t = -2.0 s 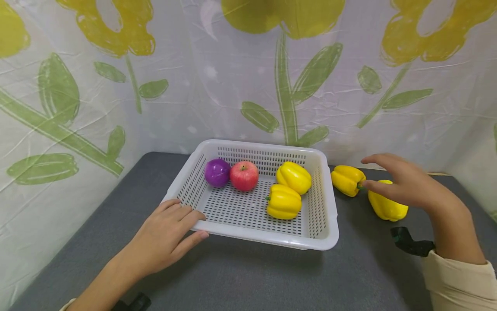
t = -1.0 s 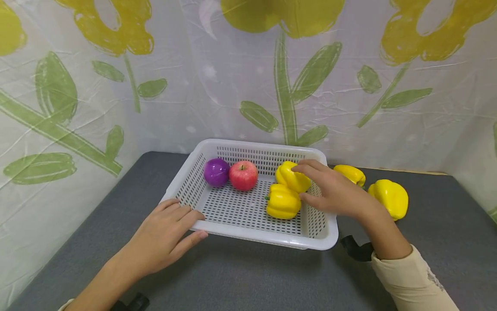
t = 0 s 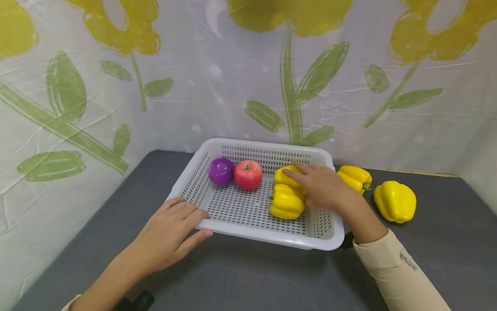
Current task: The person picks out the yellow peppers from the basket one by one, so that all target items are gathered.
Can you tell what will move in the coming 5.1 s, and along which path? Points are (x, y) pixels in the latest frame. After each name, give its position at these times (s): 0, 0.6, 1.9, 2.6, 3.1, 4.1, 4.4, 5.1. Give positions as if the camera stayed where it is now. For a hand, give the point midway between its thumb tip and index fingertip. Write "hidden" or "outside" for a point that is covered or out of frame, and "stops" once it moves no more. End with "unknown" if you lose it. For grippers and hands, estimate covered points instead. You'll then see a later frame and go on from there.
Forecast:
yellow bell pepper: (290, 180) (293, 188) (292, 185) (299, 178) (317, 176) (359, 177) (359, 183) (357, 197)
yellow bell pepper: (287, 201) (281, 211) stops
right hand: (291, 186) (288, 192) (288, 184) (297, 176) (316, 174) (359, 174) (356, 181) (346, 191)

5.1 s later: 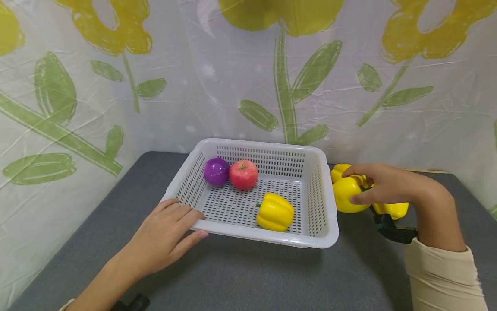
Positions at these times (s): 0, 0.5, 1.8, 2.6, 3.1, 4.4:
right hand: (340, 189) (337, 191) (322, 182) (287, 205) (274, 212) (268, 220)

